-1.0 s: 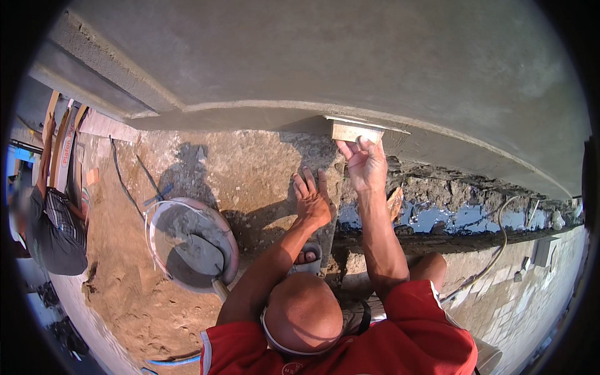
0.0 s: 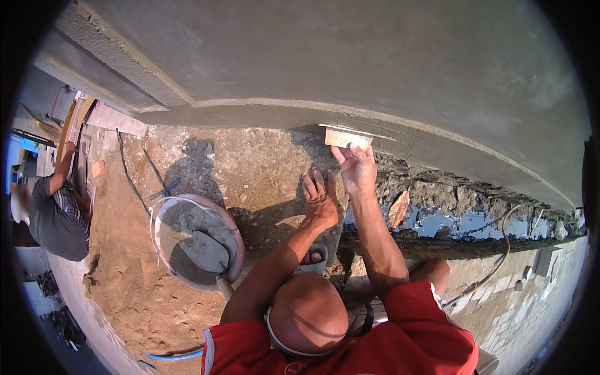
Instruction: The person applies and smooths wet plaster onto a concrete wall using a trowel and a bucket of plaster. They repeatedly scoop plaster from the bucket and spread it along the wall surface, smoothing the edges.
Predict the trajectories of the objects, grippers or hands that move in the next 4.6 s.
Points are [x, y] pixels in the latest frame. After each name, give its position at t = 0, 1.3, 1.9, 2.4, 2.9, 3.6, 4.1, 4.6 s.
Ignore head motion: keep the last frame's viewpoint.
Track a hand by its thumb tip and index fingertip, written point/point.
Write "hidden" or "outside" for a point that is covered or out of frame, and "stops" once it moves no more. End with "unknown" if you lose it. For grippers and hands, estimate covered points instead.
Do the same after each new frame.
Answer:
wooden plastering float trowel: [351, 135] [335, 129] [401, 177] [380, 163] [416, 130] [411, 162] [455, 158] [423, 162]
left hand: [340, 206]/[326, 172] [338, 201]/[325, 172] [338, 209]/[325, 172] [335, 210]/[322, 174] [334, 209]/[321, 172] [331, 209]/[319, 172] [326, 208]/[313, 170] unknown
right hand: [353, 147]/[358, 135] [337, 140]/[343, 129] [399, 187]/[405, 177] [383, 168]/[390, 159] [425, 138]/[429, 131] [413, 167]/[416, 162] [459, 172]/[464, 159] [426, 167]/[427, 163]

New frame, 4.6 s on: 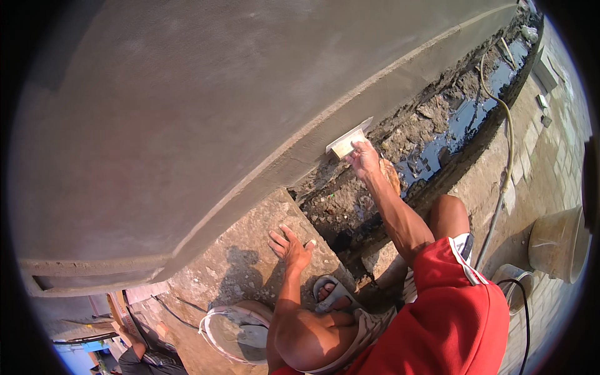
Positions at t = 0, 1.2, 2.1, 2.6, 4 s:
wooden plastering float trowel: [349, 140] [355, 95] [393, 145] [382, 167] [423, 170]
right hand: [353, 142]/[354, 136] [368, 96]/[363, 84] [408, 151]/[393, 145] [396, 176]/[379, 167] [437, 193]/[425, 159]

